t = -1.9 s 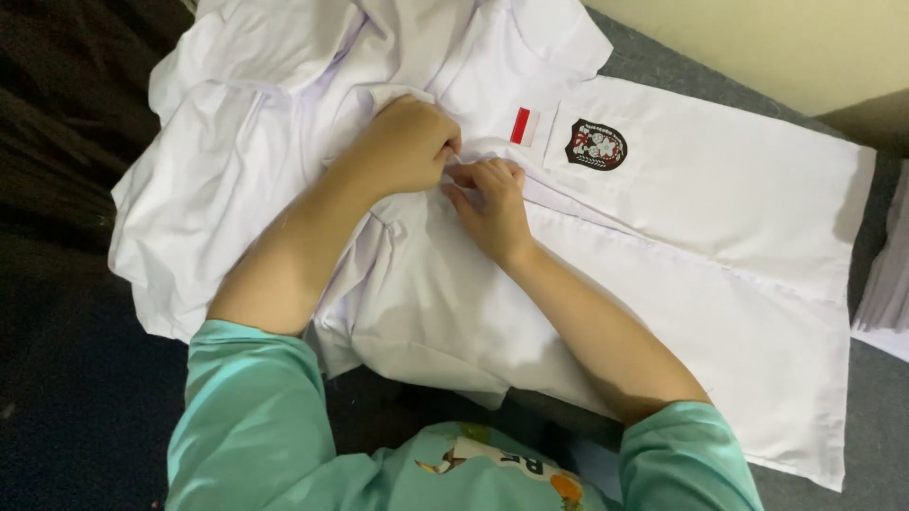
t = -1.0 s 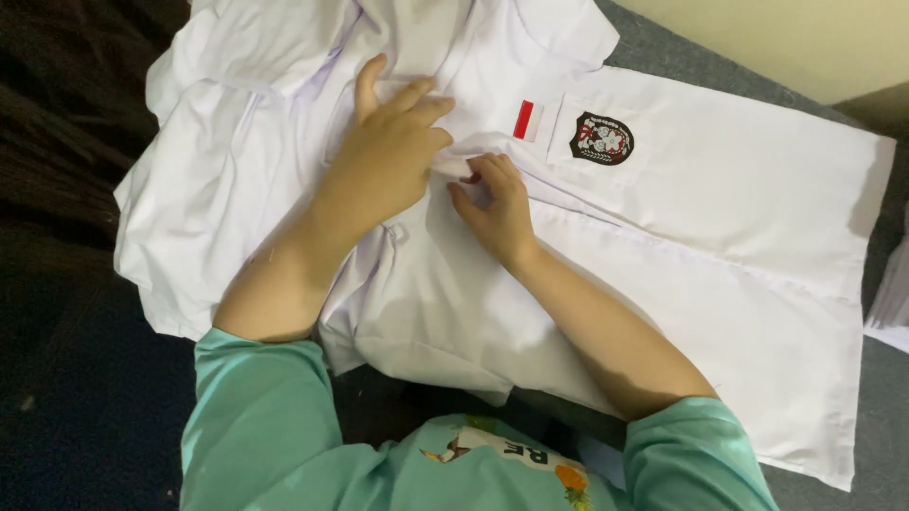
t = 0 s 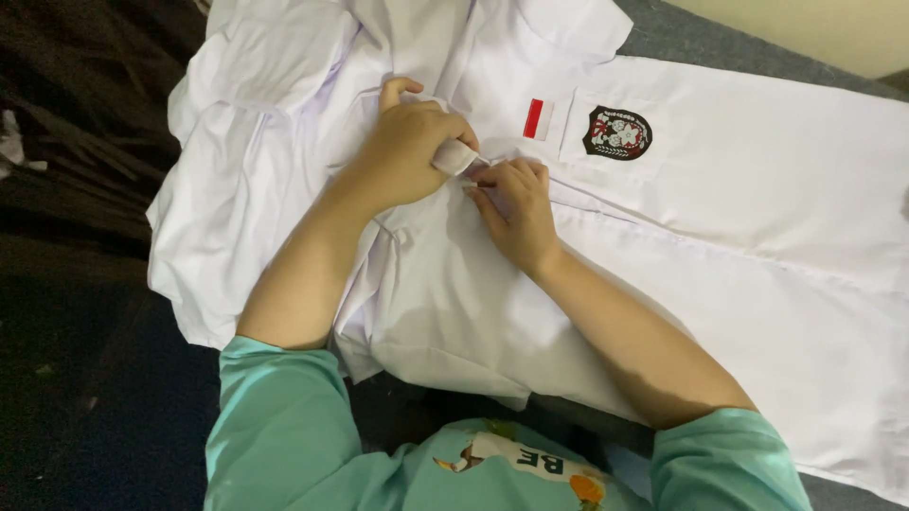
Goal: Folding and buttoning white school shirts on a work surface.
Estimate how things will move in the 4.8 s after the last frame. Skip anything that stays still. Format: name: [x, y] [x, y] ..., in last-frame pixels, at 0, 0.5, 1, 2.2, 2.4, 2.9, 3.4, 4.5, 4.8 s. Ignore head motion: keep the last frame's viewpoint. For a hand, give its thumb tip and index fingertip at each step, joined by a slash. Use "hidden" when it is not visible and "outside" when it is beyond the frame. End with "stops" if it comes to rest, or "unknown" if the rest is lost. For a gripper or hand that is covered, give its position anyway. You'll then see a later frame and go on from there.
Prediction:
left hand: [450, 153]/[469, 159] [436, 161]/[465, 164] [433, 163]/[467, 162] [447, 155]/[464, 165] [441, 156]/[462, 164] [439, 155]/[464, 166] [457, 155]/[465, 168] [456, 178]/[455, 182] [452, 173]/[449, 177]
right hand: [471, 187]/[473, 185] [470, 190]/[469, 184] [456, 199]/[474, 191] [466, 185]/[472, 188] [467, 185]/[472, 187] [469, 180]/[477, 186] [470, 181]/[477, 180] [476, 177]/[478, 185] [474, 175]/[468, 175]

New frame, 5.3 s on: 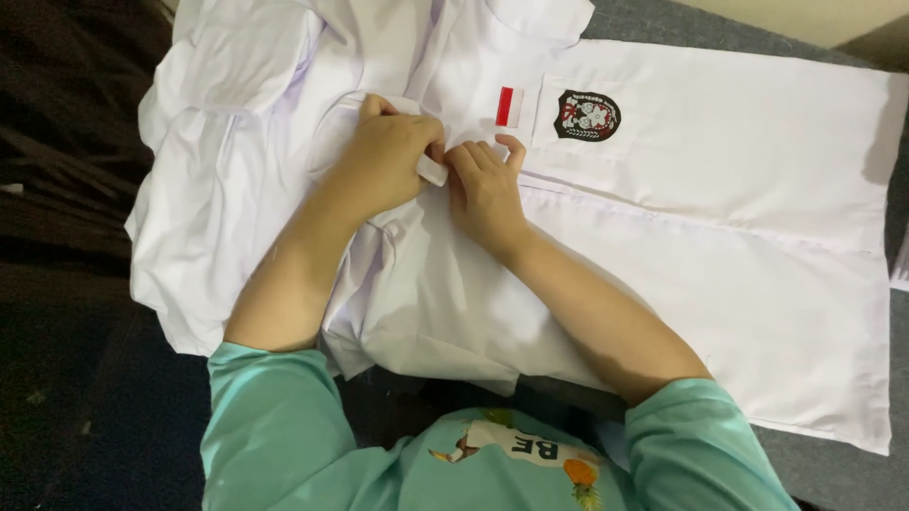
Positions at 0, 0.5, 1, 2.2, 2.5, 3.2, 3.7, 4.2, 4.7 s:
left hand: [410, 160]/[434, 166] [415, 173]/[433, 162] [424, 155]/[434, 167] [429, 156]/[414, 125] [378, 139]/[403, 103] [456, 183]/[450, 171] [440, 168]/[442, 168] [442, 177]/[449, 174] [483, 169]/[489, 173]
right hand: [468, 165]/[451, 172] [460, 160]/[455, 166] [470, 152]/[452, 150] [455, 175]/[449, 172] [467, 160]/[465, 141] [501, 199]/[502, 182] [502, 194]/[504, 182] [503, 192]/[501, 180] [510, 194]/[511, 186]

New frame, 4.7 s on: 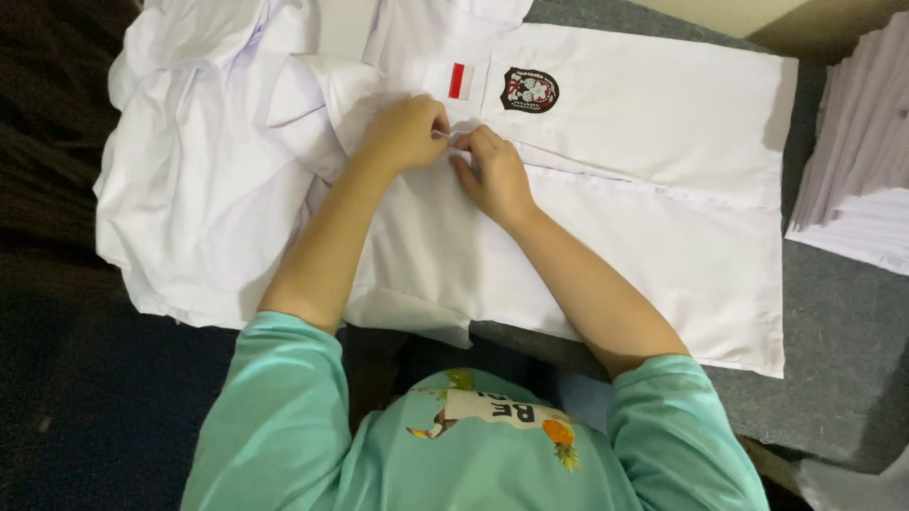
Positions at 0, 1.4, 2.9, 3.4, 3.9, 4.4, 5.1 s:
left hand: [434, 136]/[441, 141] [450, 146]/[453, 143] [450, 160]/[450, 148] [451, 154]/[452, 146] [508, 149]/[512, 137] [520, 145]/[524, 138] [520, 152]/[525, 146]
right hand: [459, 158]/[458, 150] [457, 158]/[461, 152] [462, 156]/[463, 148] [521, 176]/[533, 153] [518, 174]/[516, 158] [519, 178]/[514, 165] [525, 168]/[525, 165]

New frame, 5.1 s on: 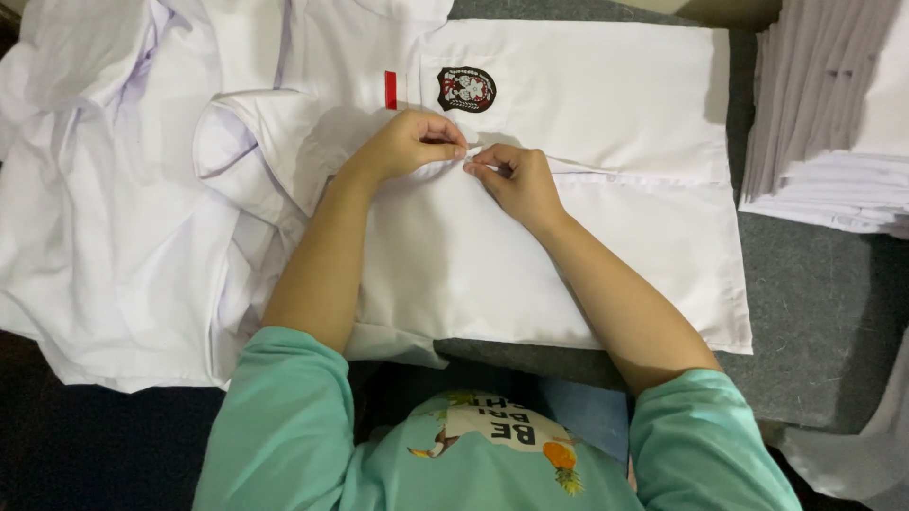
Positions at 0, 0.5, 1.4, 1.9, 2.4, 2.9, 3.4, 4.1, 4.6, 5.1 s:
left hand: [464, 158]/[469, 151] [462, 167]/[467, 158] [464, 163]/[462, 155] [465, 168]/[466, 160] [520, 164]/[524, 152] [528, 153]/[533, 148] [538, 157]/[542, 151] [543, 159]/[548, 155] stops
right hand: [473, 174]/[473, 171] [469, 160]/[478, 162] [471, 163]/[476, 161] [535, 179]/[540, 168] [548, 186]/[540, 173] [544, 190]/[543, 176] [547, 172]/[549, 165] [548, 167]/[555, 166] stops

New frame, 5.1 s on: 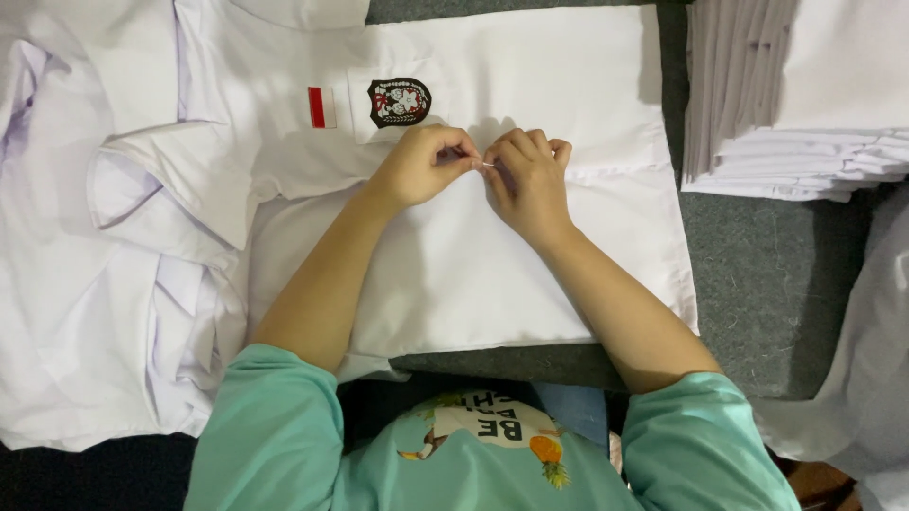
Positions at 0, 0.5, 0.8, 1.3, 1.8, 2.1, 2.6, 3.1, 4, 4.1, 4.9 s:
left hand: [476, 168]/[478, 163] [478, 178]/[480, 164] [481, 176]/[479, 174] [537, 173]/[546, 156] [546, 152]/[549, 145] [548, 152]/[552, 146] [553, 160]/[555, 152] [562, 156]/[567, 148] [566, 168]/[570, 157] [562, 174]/[568, 161] [558, 172]/[556, 167]
right hand: [484, 168]/[490, 171] [536, 129]/[543, 138] [559, 124]/[561, 137] [572, 187]/[572, 181] [556, 187]/[556, 181] [564, 185]/[557, 180] [563, 186]/[565, 173] [568, 171]/[576, 166] [567, 164]/[581, 161] [570, 166]/[580, 166] [571, 168]/[576, 167]

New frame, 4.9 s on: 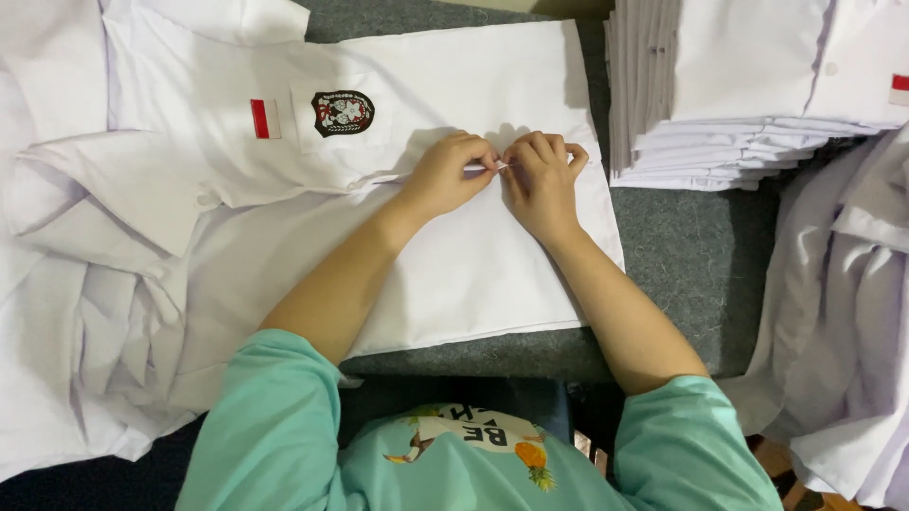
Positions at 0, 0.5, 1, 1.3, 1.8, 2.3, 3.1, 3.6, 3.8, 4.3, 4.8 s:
white school shirt with badge and flag patch: [357, 192] [356, 191] [356, 189] [355, 188] [363, 190] [361, 194] [356, 190] [365, 218] [367, 222] [352, 263] [361, 246]
left hand: [493, 174]/[491, 169] [491, 170]/[494, 166] [478, 171]/[489, 162] [466, 178]/[479, 164] [447, 188]/[463, 164] [413, 183]/[437, 154] [227, 301]/[173, 299] [193, 306]/[171, 327] [202, 309]/[184, 325] [243, 274]/[197, 263] [270, 237]/[218, 208]
right hand: [505, 170]/[508, 168] [549, 163]/[549, 161] [584, 159]/[580, 155] [570, 178]/[570, 165] [571, 175]/[572, 164] [565, 168]/[571, 153] [602, 265]/[631, 274] [636, 319]/[652, 305] [623, 326]/[639, 326] [636, 279]/[652, 282] [601, 224]/[621, 237]

